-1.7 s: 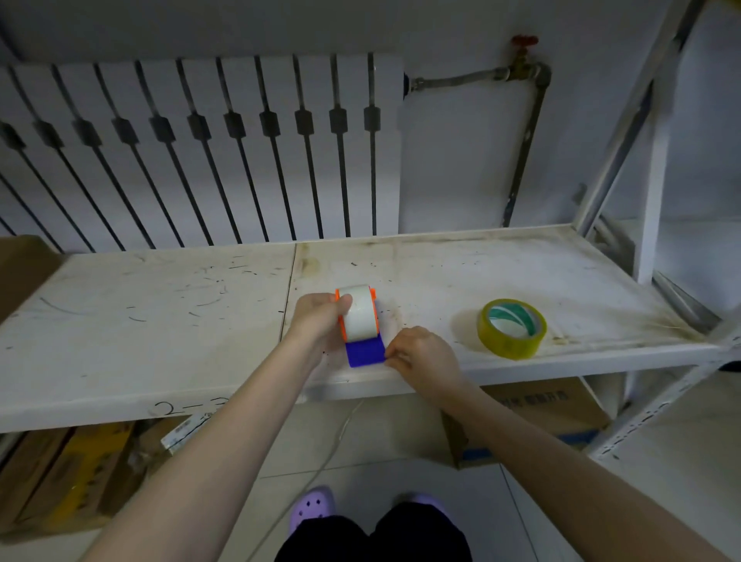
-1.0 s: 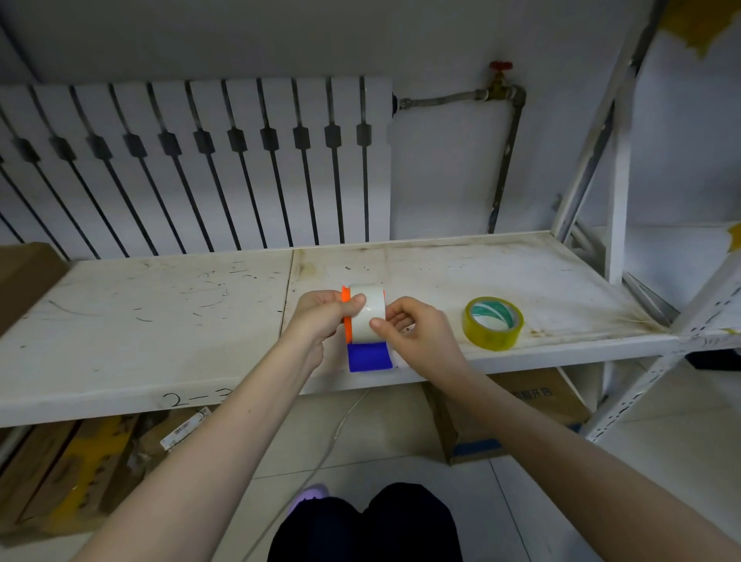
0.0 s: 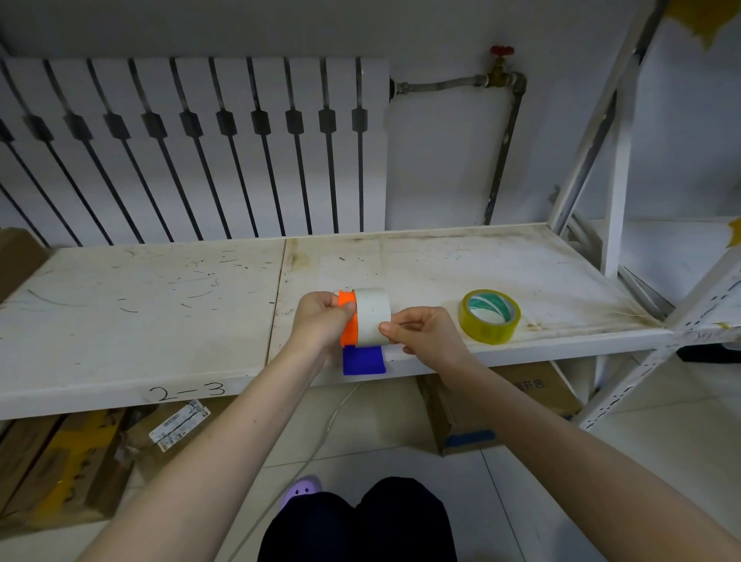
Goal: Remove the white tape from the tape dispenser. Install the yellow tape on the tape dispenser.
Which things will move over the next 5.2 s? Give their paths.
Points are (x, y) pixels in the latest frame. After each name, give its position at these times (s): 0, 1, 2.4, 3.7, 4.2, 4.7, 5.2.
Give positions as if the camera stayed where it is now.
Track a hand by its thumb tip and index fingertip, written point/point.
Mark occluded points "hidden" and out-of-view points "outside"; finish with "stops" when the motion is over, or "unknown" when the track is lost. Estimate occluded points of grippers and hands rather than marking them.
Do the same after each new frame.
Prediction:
orange and blue tape dispenser: (359, 334) (375, 320) (381, 324) (361, 273) (358, 298) (374, 314) (370, 301)
white tape roll: (373, 317) (478, 269) (581, 298) stops
yellow tape roll: (489, 315) (489, 315) (492, 311) (391, 292) (376, 309) (374, 320) (371, 310)
left hand: (351, 299)/(350, 309) (371, 288)/(371, 297) (367, 310)/(369, 313) (361, 301)/(361, 289) (360, 303)/(366, 295) (373, 329)/(373, 310) (373, 338)/(370, 308)
right hand: (382, 323)/(384, 324) (495, 286)/(490, 285) (479, 322)/(479, 327) (413, 301)/(397, 298) (397, 317)/(383, 294) (382, 337)/(392, 319) (381, 336)/(373, 334)

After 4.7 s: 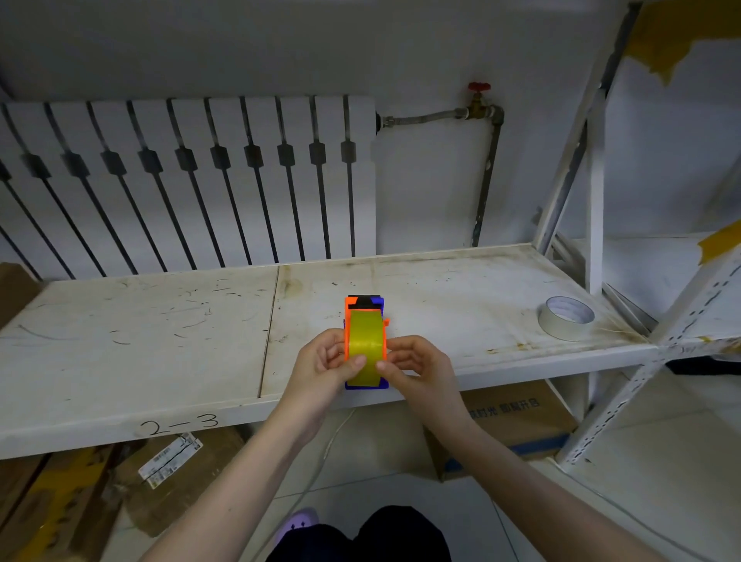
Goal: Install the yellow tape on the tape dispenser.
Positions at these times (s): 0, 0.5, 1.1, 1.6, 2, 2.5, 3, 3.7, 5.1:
orange and blue tape dispenser: (366, 341) (362, 327) (376, 350) (365, 358) (362, 360) (364, 359) (364, 354) (365, 354) (363, 360)
yellow tape roll: (366, 346) (363, 337) (369, 361) (358, 364) (353, 367) (349, 365) (351, 364) (353, 362) (355, 357)
left hand: (366, 355)/(365, 337) (365, 365)/(362, 335) (357, 393)/(369, 365) (344, 391)/(359, 363) (343, 359)/(352, 360) (355, 325)/(348, 334) (350, 335)/(354, 339) (345, 350)/(347, 346) (349, 337)/(351, 343)
right hand: (374, 362)/(384, 345) (373, 362)/(366, 360) (363, 361)/(373, 321) (355, 364)/(351, 324) (351, 359)/(342, 329) (342, 377)/(354, 327) (347, 394)/(352, 329) (344, 393)/(357, 326) (346, 395)/(361, 325)

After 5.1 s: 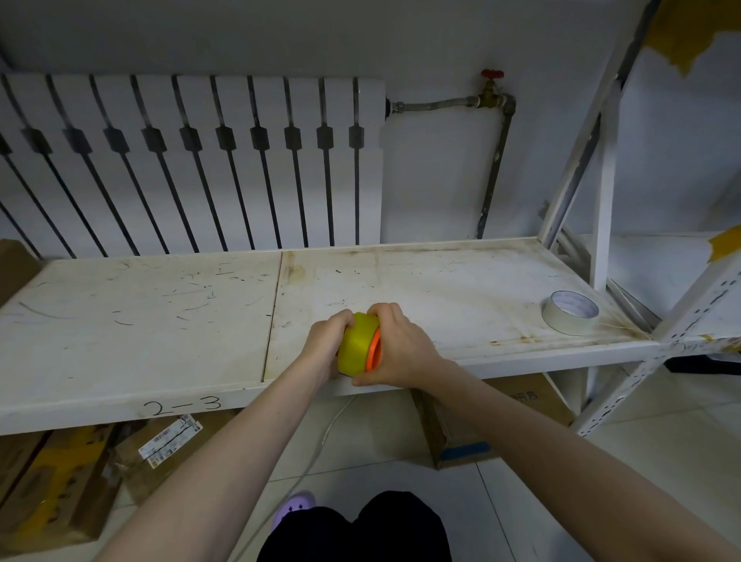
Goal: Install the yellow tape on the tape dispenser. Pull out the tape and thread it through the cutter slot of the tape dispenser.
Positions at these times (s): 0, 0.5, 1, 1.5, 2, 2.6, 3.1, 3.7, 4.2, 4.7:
yellow tape roll: (360, 344) (361, 347) (358, 346) (362, 345) (365, 349) (367, 355) (367, 356) (369, 355) (374, 355) (369, 339)
left hand: (355, 324)/(357, 331) (347, 339)/(347, 340) (350, 336)/(350, 339) (353, 349)/(353, 343) (354, 360)/(366, 353) (357, 360)/(370, 349) (352, 360)/(371, 354) (355, 362)/(368, 352) (363, 361)/(375, 349) (391, 343)/(374, 321)
right hand: (350, 382)/(367, 313) (354, 354)/(369, 330) (351, 376)/(363, 313) (351, 372)/(365, 316) (367, 323)/(360, 307) (376, 322)/(377, 315) (370, 326)/(372, 316) (378, 322)/(374, 317) (385, 321)/(387, 317) (384, 311)/(377, 316)

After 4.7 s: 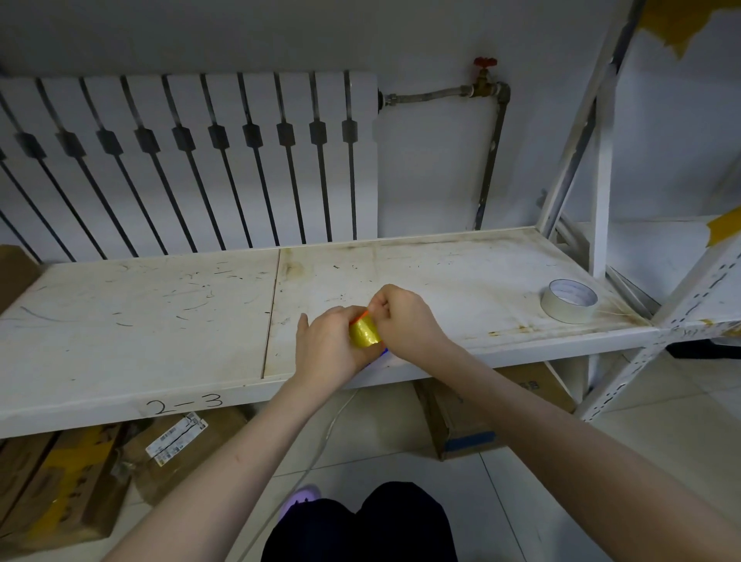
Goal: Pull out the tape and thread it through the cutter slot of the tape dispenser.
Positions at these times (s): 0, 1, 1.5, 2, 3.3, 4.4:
orange and blue tape dispenser: (370, 341) (353, 330) (344, 325) (321, 343) (347, 347) (345, 345)
yellow tape roll: (366, 333) (366, 321) (346, 312) (304, 336) (334, 343) (334, 330)
left hand: (388, 335)/(371, 315) (386, 337)/(375, 322) (365, 330)/(349, 289) (307, 354)/(287, 327) (340, 348)/(321, 319) (356, 331)/(337, 310)
right hand: (379, 304)/(373, 309) (365, 294)/(360, 302) (393, 265)/(386, 271) (362, 287)/(358, 290) (339, 277)/(341, 272) (325, 269)/(326, 266)

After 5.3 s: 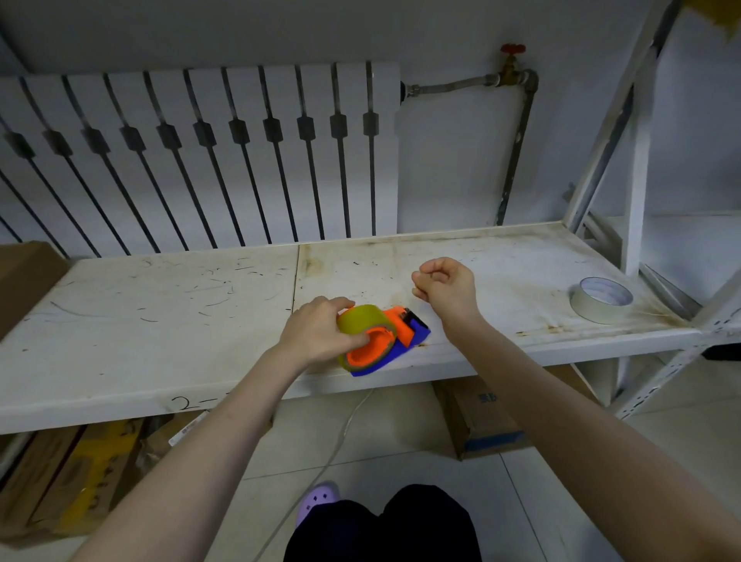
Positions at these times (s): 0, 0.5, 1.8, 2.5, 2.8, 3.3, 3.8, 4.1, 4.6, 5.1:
orange and blue tape dispenser: (383, 341) (385, 341) (408, 343) (404, 342) (405, 344) (399, 345) (364, 342) (372, 345) (377, 340) (380, 340)
yellow tape roll: (366, 337) (369, 338) (393, 337) (391, 336) (395, 338) (383, 341) (344, 334) (338, 331) (329, 325) (329, 324)
left hand: (376, 338)/(356, 304) (391, 336)/(367, 311) (394, 346)/(387, 311) (389, 349)/(381, 305) (411, 335)/(382, 313) (387, 343)/(371, 313) (347, 337)/(339, 305) (380, 327)/(387, 292) (383, 330)/(390, 325) (385, 335)/(386, 338)
right hand: (416, 275)/(420, 271) (402, 265)/(405, 261) (404, 261)/(404, 258) (395, 249)/(397, 248) (394, 243)/(396, 241) (463, 269)/(466, 266) (438, 298)/(442, 294) (435, 306)/(442, 302) (432, 320)/(437, 311) (429, 330)/(436, 319)

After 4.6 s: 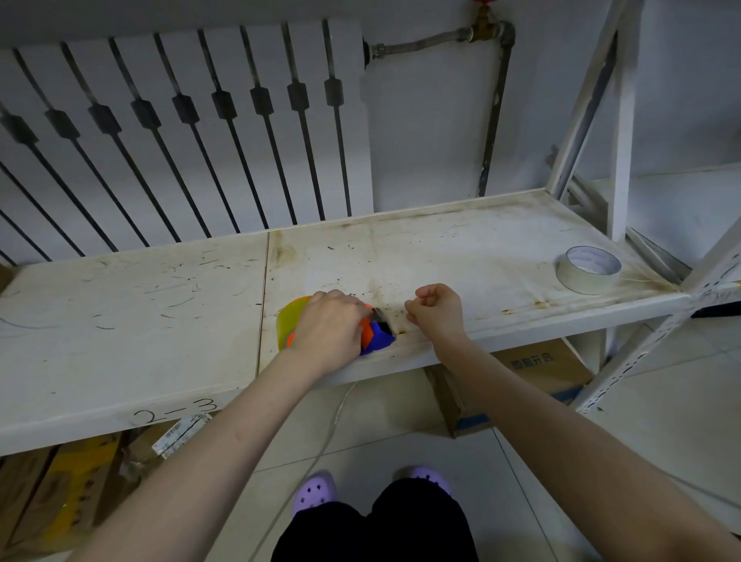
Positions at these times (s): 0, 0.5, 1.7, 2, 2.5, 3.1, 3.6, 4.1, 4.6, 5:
orange and blue tape dispenser: (353, 333) (356, 332) (348, 330) (344, 330) (354, 324) (352, 316) stops
yellow tape roll: (299, 321) (299, 320) (305, 326) (304, 327) (303, 321) (284, 321) (286, 340) (279, 349) (276, 341) hidden
left hand: (358, 322)/(367, 315) (361, 327)/(363, 329) (352, 337)/(356, 310) (351, 341)/(362, 305) (340, 330)/(353, 293) (386, 329)/(352, 283) (395, 327)/(354, 306) (388, 323)/(348, 297) stops
right hand: (412, 306)/(417, 296) (409, 316)/(416, 304) (401, 298)/(399, 286) (399, 296)/(396, 287) (409, 293)/(413, 282) (390, 274)/(390, 265) (382, 285)/(379, 266) (393, 268)/(398, 252) (399, 263)/(405, 250) (396, 274)/(406, 262)

